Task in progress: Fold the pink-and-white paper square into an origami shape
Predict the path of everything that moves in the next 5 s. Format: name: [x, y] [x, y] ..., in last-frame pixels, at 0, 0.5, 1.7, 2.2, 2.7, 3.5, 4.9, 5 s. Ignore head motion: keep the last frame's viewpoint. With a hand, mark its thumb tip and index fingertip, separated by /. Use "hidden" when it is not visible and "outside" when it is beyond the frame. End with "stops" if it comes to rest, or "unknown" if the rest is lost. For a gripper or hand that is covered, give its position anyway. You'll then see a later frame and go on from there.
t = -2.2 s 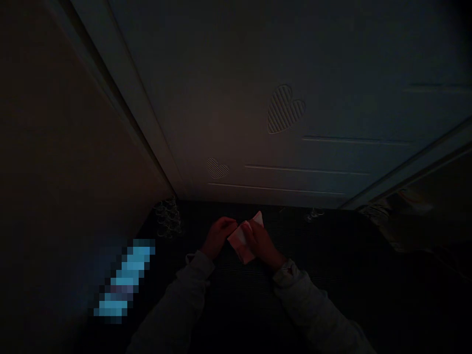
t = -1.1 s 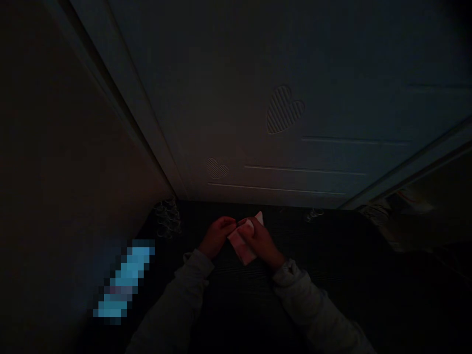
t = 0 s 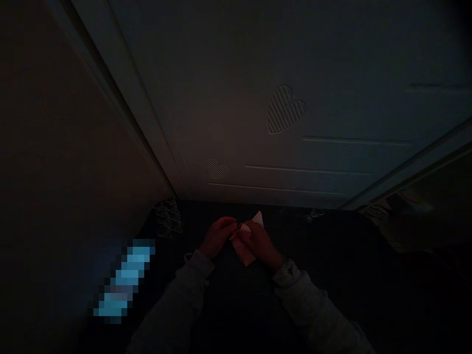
right hand: [242, 232]/[240, 230] [241, 232]/[242, 227] [255, 220]/[260, 215] [247, 227]/[242, 225] [244, 227]/[240, 227] [247, 229]/[241, 224] [243, 229]/[242, 224] [242, 230]/[241, 224]

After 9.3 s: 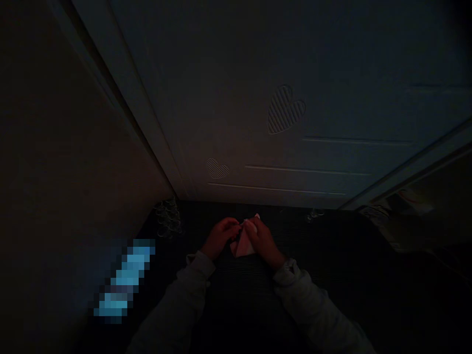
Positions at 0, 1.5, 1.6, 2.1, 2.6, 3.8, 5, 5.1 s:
pink-and-white paper square: [246, 238] [245, 235] [245, 234] [245, 234] [245, 235] [248, 228] [246, 237] [246, 237]
left hand: [239, 227]/[239, 224] [228, 218]/[230, 219] [231, 220]/[232, 221] [235, 227]/[237, 225] [234, 224]/[236, 224] [235, 224]/[236, 224] [236, 226]/[236, 220] [236, 226]/[236, 220]
right hand: [247, 224]/[243, 226] [245, 227]/[245, 221] [246, 225]/[244, 222] [247, 227]/[244, 225] [247, 227]/[247, 226] [259, 217]/[251, 212] [239, 234]/[238, 226] [239, 234]/[238, 227]

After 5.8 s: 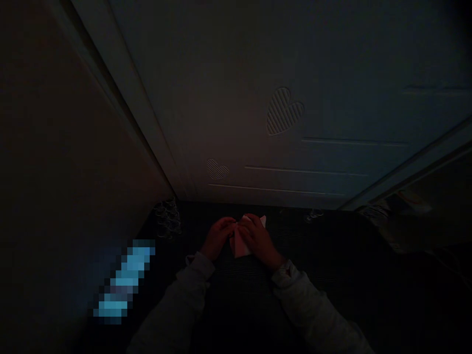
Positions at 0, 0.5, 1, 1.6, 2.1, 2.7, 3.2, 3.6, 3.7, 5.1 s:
right hand: [243, 230]/[238, 224] [239, 235]/[236, 224] [243, 233]/[239, 220] [242, 233]/[242, 225] [241, 232]/[244, 228] [243, 230]/[247, 233] [241, 233]/[247, 236] [238, 237]/[245, 236] [238, 237]/[245, 236] [249, 225]/[243, 229]

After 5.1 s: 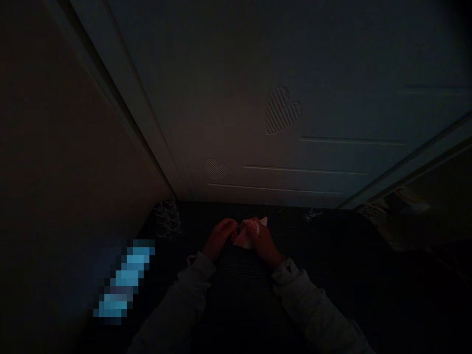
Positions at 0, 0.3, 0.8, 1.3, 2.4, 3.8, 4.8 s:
left hand: [235, 223]/[238, 226] [236, 224]/[238, 225] [236, 224]/[238, 225] [236, 225]/[238, 225] [240, 230]/[239, 224] [243, 236]/[241, 228] [243, 236]/[242, 228]
right hand: [249, 224]/[243, 228] [247, 225]/[245, 226] [248, 224]/[245, 226] [251, 222]/[245, 224] [250, 221]/[247, 219] stops

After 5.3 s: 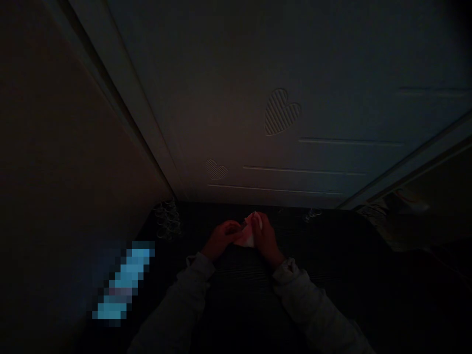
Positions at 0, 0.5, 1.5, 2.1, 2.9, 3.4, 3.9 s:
left hand: [243, 235]/[241, 227] [245, 238]/[243, 231] [245, 237]/[244, 231] [245, 238]/[243, 231] [244, 237]/[242, 229] [243, 235]/[242, 228] [230, 223]/[232, 221]

